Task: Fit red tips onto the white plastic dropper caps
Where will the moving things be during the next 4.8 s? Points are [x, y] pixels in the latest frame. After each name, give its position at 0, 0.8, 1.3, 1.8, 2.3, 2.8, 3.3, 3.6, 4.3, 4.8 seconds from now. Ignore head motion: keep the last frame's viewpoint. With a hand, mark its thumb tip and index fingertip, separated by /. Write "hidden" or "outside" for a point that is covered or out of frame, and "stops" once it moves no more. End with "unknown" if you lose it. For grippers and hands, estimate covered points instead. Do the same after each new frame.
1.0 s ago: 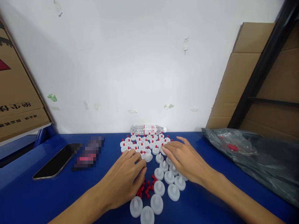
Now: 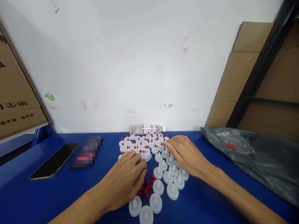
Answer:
white plastic dropper cap: hidden [174, 143] [170, 147] [164, 152] [170, 143] hidden hidden hidden hidden hidden
white plastic dropper cap: hidden hidden hidden hidden hidden hidden hidden hidden [168, 139] [162, 148]
left hand: [144, 170]/[144, 175] [143, 165]/[145, 170] [146, 174]/[144, 183] [144, 165]/[139, 181] [142, 163]/[144, 170] [142, 166]/[147, 163] [144, 168]/[148, 163] [144, 167]/[149, 164] [140, 162]/[147, 161] [146, 171]/[148, 168]
right hand: [167, 144]/[170, 153] [168, 143]/[169, 141] [154, 180]/[147, 186] [168, 155]/[161, 157] [170, 140]/[169, 144] [169, 143]/[172, 154] [169, 143]/[175, 153] [169, 142]/[177, 155] [172, 140]/[169, 137] [157, 174]/[151, 177]

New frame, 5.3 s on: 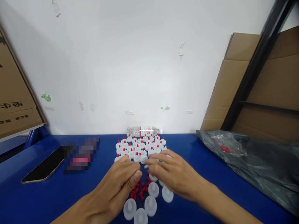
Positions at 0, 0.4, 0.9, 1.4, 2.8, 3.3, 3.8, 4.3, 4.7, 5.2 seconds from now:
white plastic dropper cap: [149, 165] [158, 153] [165, 144] hidden hidden hidden hidden hidden hidden hidden
white plastic dropper cap: [144, 159] [144, 159] [144, 159] hidden [148, 166] [155, 156] [162, 146] [171, 149] hidden hidden
left hand: [136, 172]/[131, 187] [138, 168]/[138, 175] [136, 170]/[138, 179] [138, 172]/[140, 179] [137, 170]/[135, 179] [141, 176]/[138, 185] [134, 163]/[128, 181] [139, 172]/[139, 177] [139, 172]/[138, 178] [136, 172]/[135, 178]
right hand: [155, 169]/[150, 173] [169, 139]/[168, 141] [168, 141]/[168, 149] [149, 176]/[140, 164] [149, 174]/[143, 168] [148, 181]/[146, 183] [167, 150]/[163, 154] [171, 144]/[171, 148] [170, 143]/[170, 148] [164, 142]/[163, 142]

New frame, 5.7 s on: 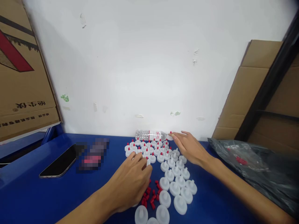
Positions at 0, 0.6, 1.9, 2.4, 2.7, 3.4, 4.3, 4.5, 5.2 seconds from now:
white plastic dropper cap: [170, 137] [168, 179] [164, 190] [171, 154] [189, 141] hidden hidden hidden hidden
white plastic dropper cap: hidden hidden hidden hidden hidden hidden [176, 147] [176, 147] [166, 169]
small red tip: [171, 133] [162, 174] hidden hidden hidden hidden hidden hidden hidden
small red tip: hidden hidden hidden hidden hidden hidden hidden [176, 144] [158, 167]
left hand: [147, 175]/[146, 179] [153, 177]/[155, 177] [144, 190]/[157, 179] [140, 157]/[136, 181] [147, 166]/[143, 180] [149, 169]/[155, 167] [146, 168]/[158, 160] [147, 169]/[158, 155] [155, 177]/[161, 169]
right hand: [173, 138]/[167, 137] [163, 194]/[164, 186] [169, 192]/[168, 201] [178, 168]/[175, 170] [184, 142]/[185, 138] [184, 143]/[176, 137] [187, 141]/[181, 140] [182, 145]/[177, 143] [163, 175]/[160, 163]

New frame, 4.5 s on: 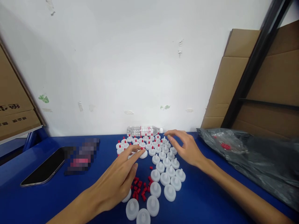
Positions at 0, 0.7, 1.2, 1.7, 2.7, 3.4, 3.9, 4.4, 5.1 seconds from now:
white plastic dropper cap: [164, 140] [154, 163] [152, 169] [150, 161] [175, 145] [174, 145] hidden hidden hidden
white plastic dropper cap: hidden hidden hidden hidden hidden [127, 161] [157, 175] [153, 175] [180, 134]
small red tip: [164, 137] [146, 162] hidden hidden hidden hidden hidden hidden hidden
left hand: [135, 164]/[146, 150] [142, 172]/[148, 163] [141, 171]/[138, 182] [142, 159]/[136, 181] [139, 170]/[144, 174] [127, 153]/[129, 158] [144, 176]/[153, 175] [139, 173]/[149, 179] [139, 163]/[141, 171]
right hand: [169, 138]/[165, 136] [151, 169]/[148, 157] [149, 175]/[147, 162] [156, 156]/[152, 150] [173, 141]/[176, 144] [177, 133]/[175, 137] [151, 187]/[145, 166] [151, 179]/[141, 163] [179, 132]/[177, 132]

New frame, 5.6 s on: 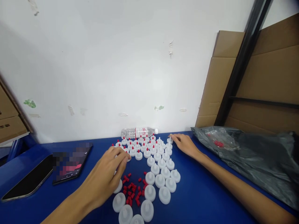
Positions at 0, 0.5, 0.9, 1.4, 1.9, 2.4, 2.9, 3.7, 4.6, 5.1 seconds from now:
white plastic dropper cap: hidden [115, 166] [126, 168] [150, 174] [167, 147] [179, 128] [180, 142] [175, 151] stops
white plastic dropper cap: hidden [120, 157] [120, 157] [120, 157] [120, 157] hidden hidden [120, 158] [148, 174] [147, 179]
left hand: [127, 159]/[131, 161] [113, 156]/[109, 165] [125, 158]/[125, 157] [136, 179]/[143, 174] [138, 181]/[138, 195] [131, 166]/[126, 178] [132, 168]/[136, 165] [119, 154]/[123, 152] [134, 178]/[145, 175] [138, 177]/[138, 183]
right hand: [171, 135]/[169, 139] [171, 134]/[165, 136] [171, 134]/[167, 131] [143, 183]/[138, 165] [142, 181]/[137, 170] [175, 130]/[172, 128] [177, 139]/[179, 141] [173, 135]/[174, 141] [143, 181]/[141, 169] [141, 189]/[144, 177]

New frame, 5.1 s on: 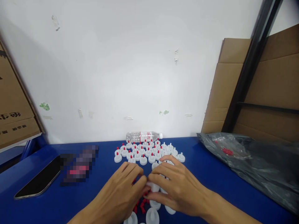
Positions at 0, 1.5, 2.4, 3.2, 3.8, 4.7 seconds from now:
white plastic dropper cap: [153, 185] [182, 151] hidden hidden hidden hidden
white plastic dropper cap: [132, 161] hidden [129, 162] [153, 183] [168, 161] [179, 145]
small red tip: [131, 157] hidden hidden [145, 181] hidden hidden
left hand: [144, 182]/[144, 189] [132, 170]/[139, 158] [128, 161]/[130, 163] [144, 181]/[147, 183] [138, 176]/[135, 191] [138, 176]/[145, 179]
right hand: [148, 195]/[150, 183] [179, 145]/[181, 149] [172, 142]/[171, 143] [146, 196]/[143, 171] [160, 169]/[151, 167] [178, 141]/[176, 141]

